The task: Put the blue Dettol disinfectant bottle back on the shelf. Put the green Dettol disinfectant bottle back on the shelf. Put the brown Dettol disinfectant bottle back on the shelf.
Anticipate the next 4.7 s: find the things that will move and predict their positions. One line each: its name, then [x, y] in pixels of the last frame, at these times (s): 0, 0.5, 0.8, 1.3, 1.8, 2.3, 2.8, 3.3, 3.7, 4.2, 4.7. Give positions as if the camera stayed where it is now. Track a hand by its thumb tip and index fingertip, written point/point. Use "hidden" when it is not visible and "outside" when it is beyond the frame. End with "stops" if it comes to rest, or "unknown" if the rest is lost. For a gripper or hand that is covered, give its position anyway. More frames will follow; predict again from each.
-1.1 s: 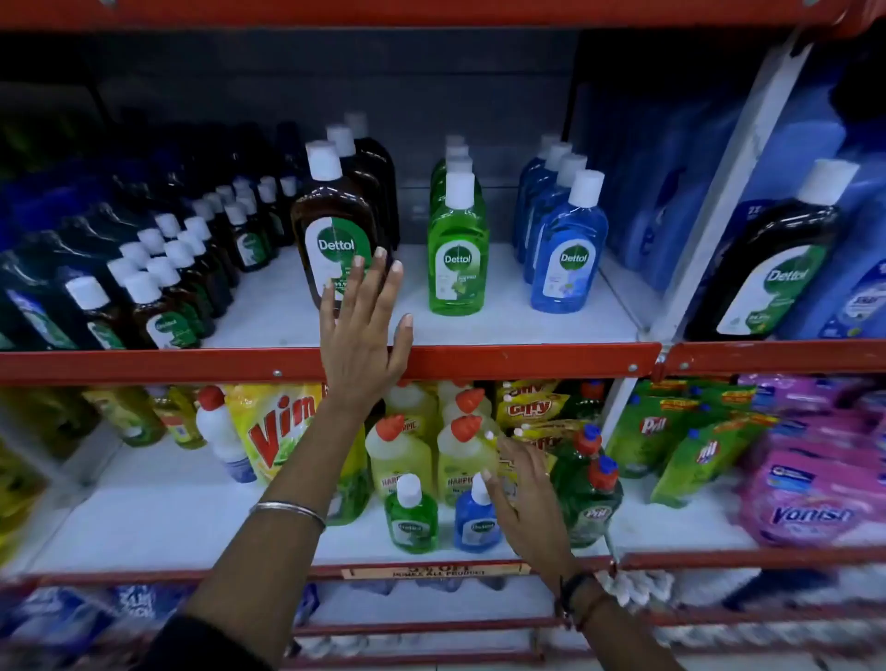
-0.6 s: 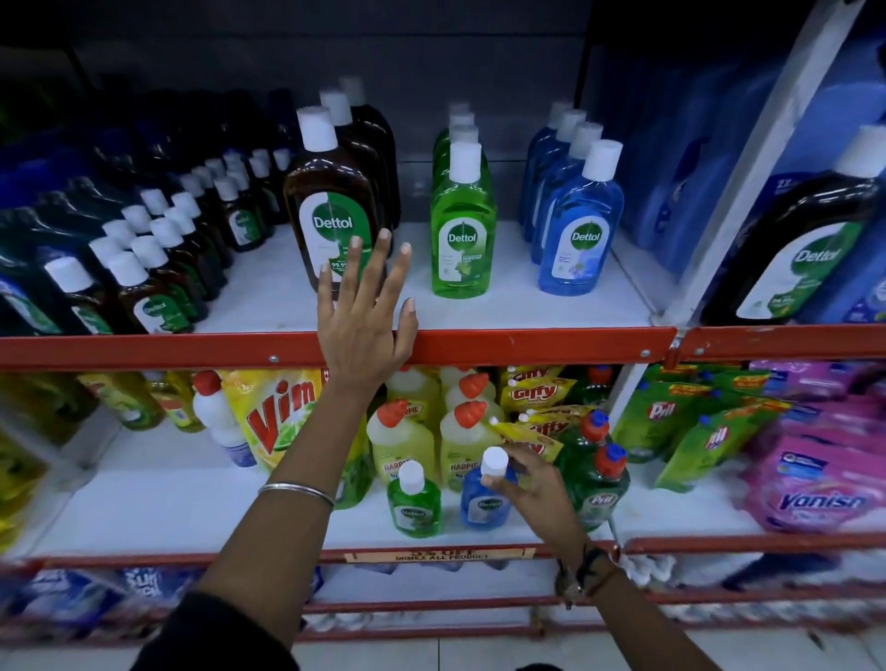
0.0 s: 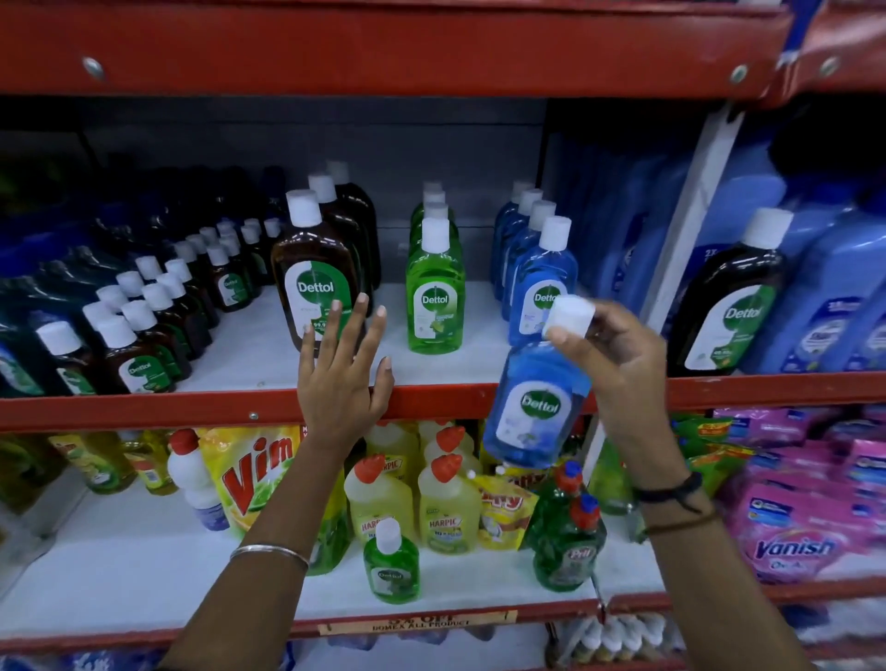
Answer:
blue Dettol bottle: [540, 392] [566, 302] [559, 318] stops
green Dettol bottle: [392, 566] [392, 566] [392, 566] [392, 566] [384, 566] [397, 539] [439, 364] [441, 315] [438, 323] stops
left hand: [382, 353]/[374, 302] [380, 354]/[372, 306] [381, 354]/[372, 305] [373, 356]/[356, 305] [359, 352]/[346, 305] [362, 352]/[350, 304] [361, 353]/[349, 302] [361, 353]/[349, 304] [363, 355]/[352, 304] [365, 357]/[349, 310] [365, 358]/[348, 311]
right hand: [554, 329]/[556, 310] [573, 236]/[581, 224] [561, 258]/[571, 247] [549, 325]/[572, 293] [374, 558]/[386, 513] [399, 522]/[398, 493] [454, 301]/[454, 267] [444, 265]/[449, 238] [440, 277]/[455, 250] [772, 219]/[803, 202] [754, 236]/[777, 214]

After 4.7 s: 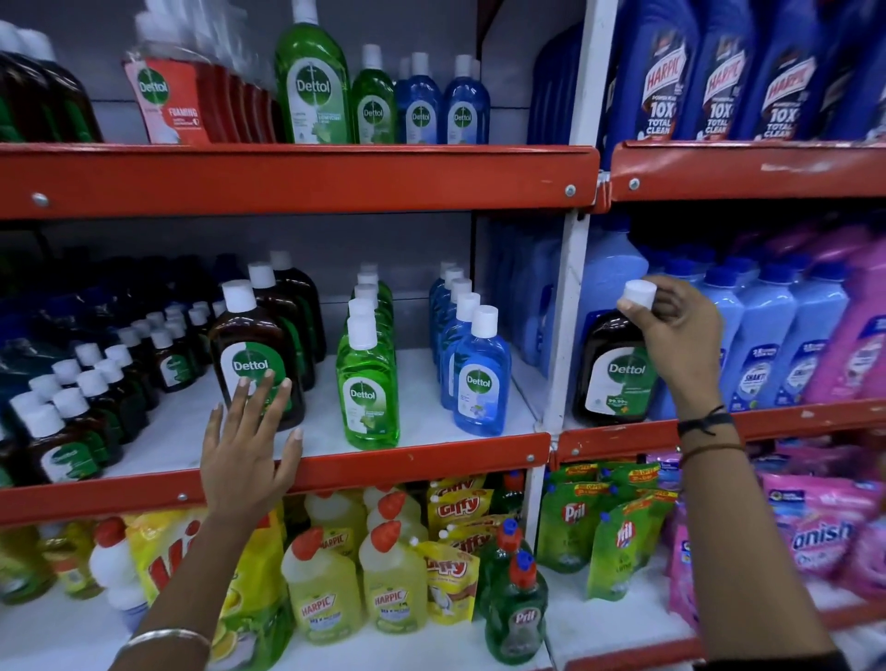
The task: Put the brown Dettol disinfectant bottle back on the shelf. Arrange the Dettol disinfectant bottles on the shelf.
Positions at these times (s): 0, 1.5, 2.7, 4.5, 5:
brown Dettol bottle: [620, 362] [226, 388] [227, 389] [244, 389] [244, 389]
left hand: [297, 429]/[283, 384] [177, 436]/[162, 385] [166, 402]/[183, 365] [443, 356]/[453, 343] [434, 370]/[453, 348]
right hand: [620, 303]/[637, 285] [194, 317]/[231, 297] [259, 387]/[283, 373] unknown

